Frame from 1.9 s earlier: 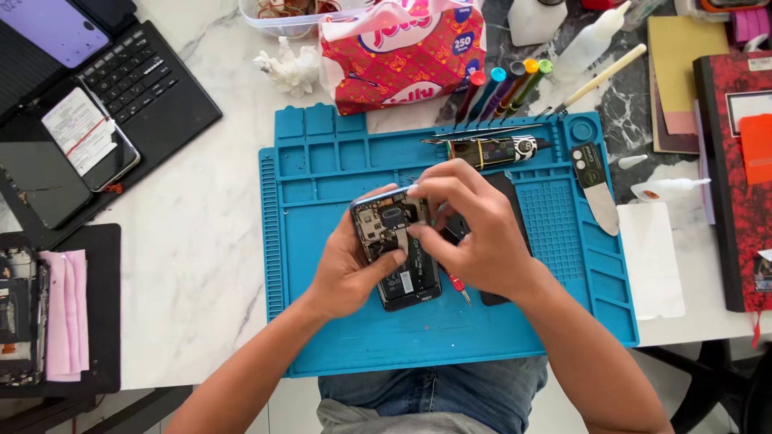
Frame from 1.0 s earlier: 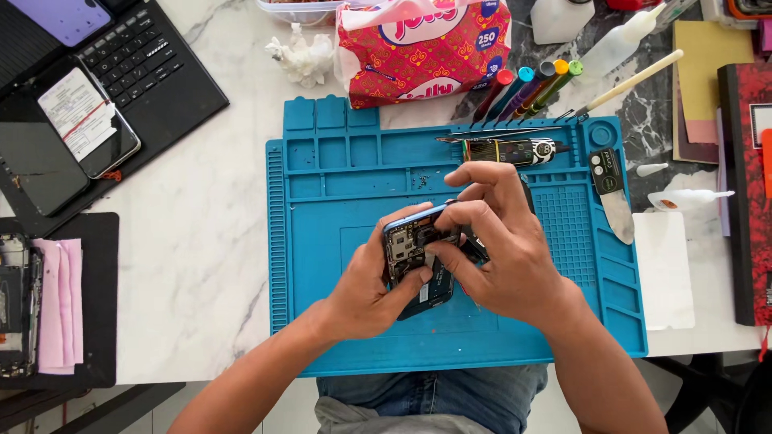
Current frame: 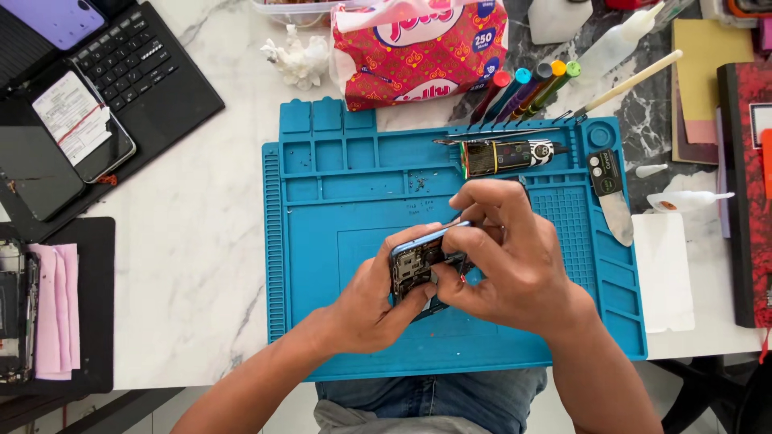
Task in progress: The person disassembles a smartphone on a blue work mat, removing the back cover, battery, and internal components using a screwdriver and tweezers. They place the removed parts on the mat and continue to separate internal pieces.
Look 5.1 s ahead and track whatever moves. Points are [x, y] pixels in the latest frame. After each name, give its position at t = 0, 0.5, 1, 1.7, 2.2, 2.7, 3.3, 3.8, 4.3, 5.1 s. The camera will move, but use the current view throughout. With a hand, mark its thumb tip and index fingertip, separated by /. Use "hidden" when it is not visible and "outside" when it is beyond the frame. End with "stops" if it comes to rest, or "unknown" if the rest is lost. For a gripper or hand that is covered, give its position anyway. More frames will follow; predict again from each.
opened smartphone: [425, 271] [413, 268] [412, 285] [414, 289] [411, 282] [397, 280] [408, 293] [411, 294] [398, 285] [408, 293]
left hand: [433, 289]/[435, 229] [423, 282]/[410, 186] [433, 301]/[434, 218] [435, 306]/[408, 208] [423, 296]/[410, 195] [341, 233]/[433, 233] [370, 259]/[438, 263] [374, 256]/[441, 268] [344, 242]/[437, 254] [371, 259]/[436, 262]
right hand: [440, 257]/[452, 247] [420, 241]/[425, 231] [418, 248]/[414, 245] [418, 251]/[425, 259] [425, 247]/[423, 248] [418, 241]/[423, 249] [401, 269]/[403, 272] [403, 269]/[407, 272] [408, 264]/[414, 257] [410, 271]/[415, 266]

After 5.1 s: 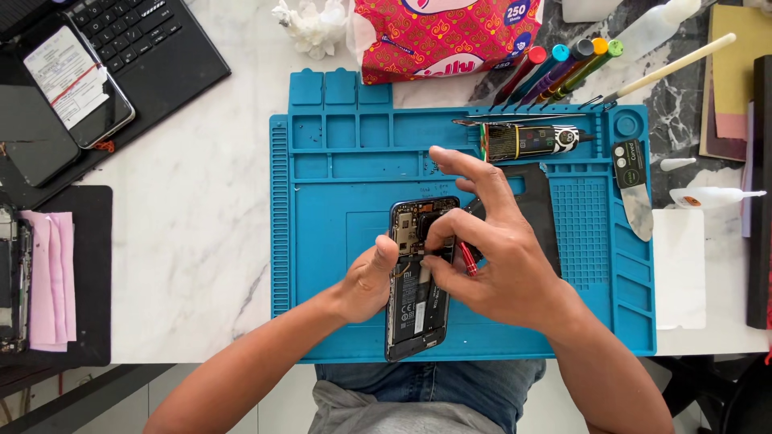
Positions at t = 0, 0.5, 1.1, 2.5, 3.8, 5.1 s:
opened smartphone: [420, 278] [421, 278] [422, 280] [414, 277] [383, 207] [416, 264]
black flex ribbon cable: hidden hidden hidden [432, 294] [398, 198] [410, 247]
left hand: [385, 242]/[449, 248] [390, 242]/[449, 240] [396, 245]/[444, 247] [380, 238]/[446, 245] [340, 242]/[345, 135] [430, 263]/[446, 218]
right hand: [426, 256]/[434, 251] [413, 258]/[418, 257] [415, 262]/[430, 269] [428, 263]/[447, 251] [450, 232]/[456, 172] [457, 206]/[461, 211]

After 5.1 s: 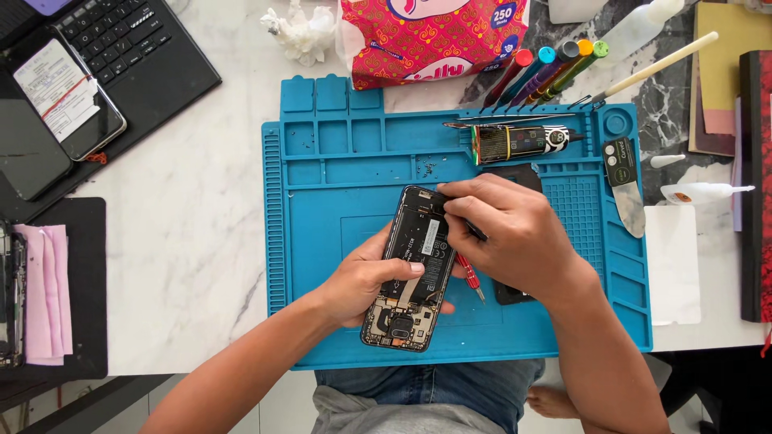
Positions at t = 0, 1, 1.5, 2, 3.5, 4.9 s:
opened smartphone: [410, 268] [407, 270] [406, 266] [398, 249] [387, 240] [405, 253]
black speaker module: [429, 199] [423, 203] [435, 192] [491, 176] [409, 131] [409, 131]
small charging circuit board: hidden hidden hidden [409, 181] [394, 171] hidden
black flex ribbon cable: [404, 251] [401, 251] [398, 247] [385, 231] [373, 221] hidden
left hand: [423, 266]/[439, 221] [416, 272]/[439, 227] [414, 270]/[442, 224] [395, 241]/[430, 201] [388, 243]/[415, 192] [416, 264]/[436, 210]
right hand: [448, 209]/[453, 214] [451, 211]/[439, 209] [460, 198]/[443, 187] [506, 182]/[506, 175] [429, 158]/[424, 155] [413, 206]/[420, 206]

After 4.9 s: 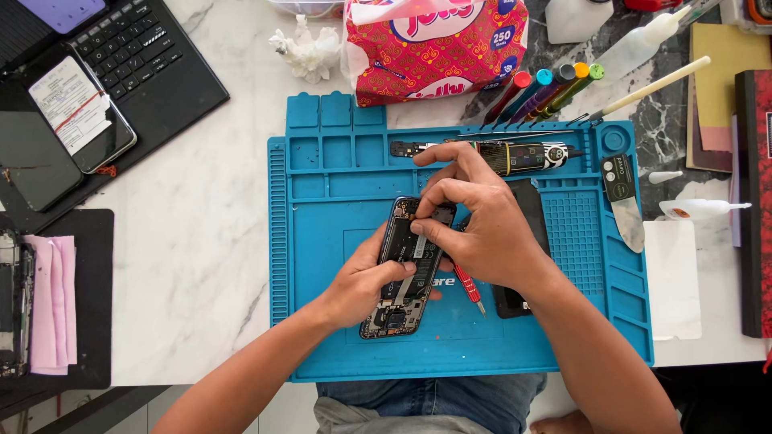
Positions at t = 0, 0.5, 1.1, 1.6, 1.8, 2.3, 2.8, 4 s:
right hand: [414, 222]/[421, 222] [410, 225]/[425, 217] [411, 220]/[414, 221] [421, 223]/[431, 229] [416, 227]/[433, 224] [416, 217]/[419, 211] [414, 216]/[416, 216] [432, 220]/[427, 210]

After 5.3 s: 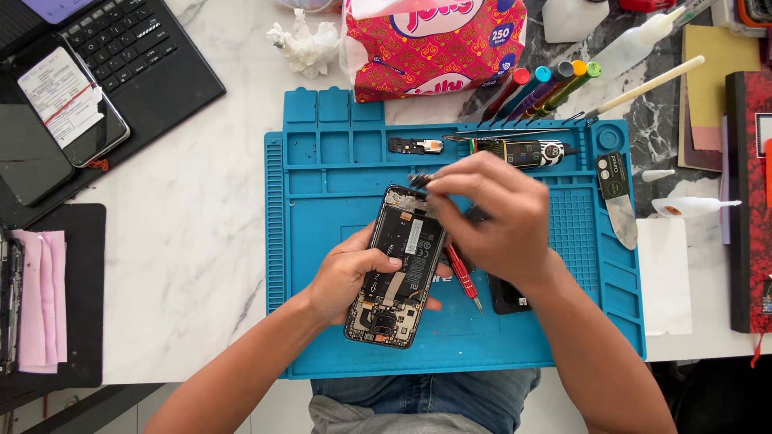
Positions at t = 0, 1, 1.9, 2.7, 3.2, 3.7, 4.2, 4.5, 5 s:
opened smartphone: [396, 266] [315, 207] [396, 257] [397, 255] [397, 259] [371, 232] [374, 223] [376, 185] [474, 261]
small charging circuit board: [421, 182] [402, 145] stops
black flex ribbon cable: [388, 250] [293, 202] [386, 248] [386, 241] [401, 246] [552, 243] [540, 276] stops
left hand: [398, 267]/[426, 229] [295, 200]/[326, 146] [394, 271]/[423, 214] [408, 260]/[420, 214] [409, 281]/[429, 220] [360, 225]/[392, 179] [356, 212]/[393, 165] [348, 206]/[361, 124] [398, 248]/[464, 211]
right hand: [433, 188]/[427, 191] [403, 151]/[404, 134] [442, 186]/[429, 179] [397, 226]/[402, 202] [411, 219]/[423, 218] [542, 199]/[553, 198] [452, 218]/[448, 198] [424, 243]/[429, 187] [490, 188]/[506, 163]

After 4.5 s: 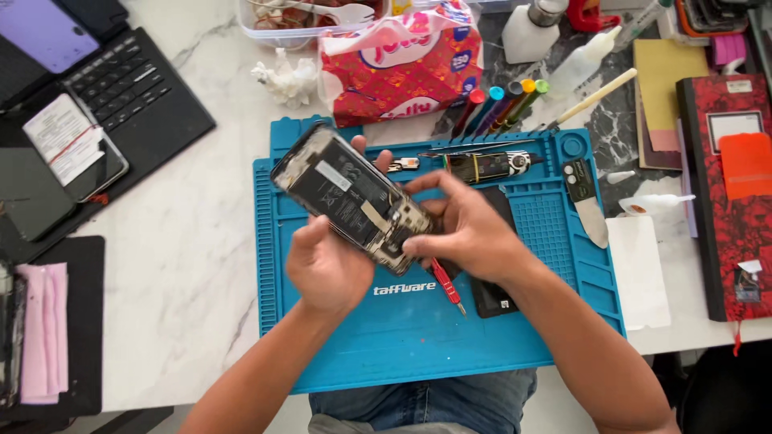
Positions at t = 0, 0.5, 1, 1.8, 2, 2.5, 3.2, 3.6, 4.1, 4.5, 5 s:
opened smartphone: [353, 198] [447, 263] [421, 263] [419, 278] [417, 282] [409, 285] [401, 296] [402, 289] [396, 288] [394, 276] [366, 222]
left hand: [326, 218]/[337, 144] [375, 254]/[438, 217] [428, 288]/[431, 223] [419, 316]/[444, 230] [418, 313]/[443, 226] [416, 305]/[443, 235] [412, 304]/[443, 250] [409, 295]/[445, 253] [403, 296]/[437, 248] [406, 281]/[431, 235] [348, 219]/[391, 175]
right hand: [401, 249]/[404, 197] [457, 195]/[470, 171] [456, 211]/[449, 184] [457, 216]/[461, 215] [457, 219]/[460, 225] [456, 231]/[449, 227] [452, 241]/[461, 246] [455, 232]/[450, 230] [454, 237]/[445, 233] [463, 215]/[466, 228] [450, 211]/[448, 216]

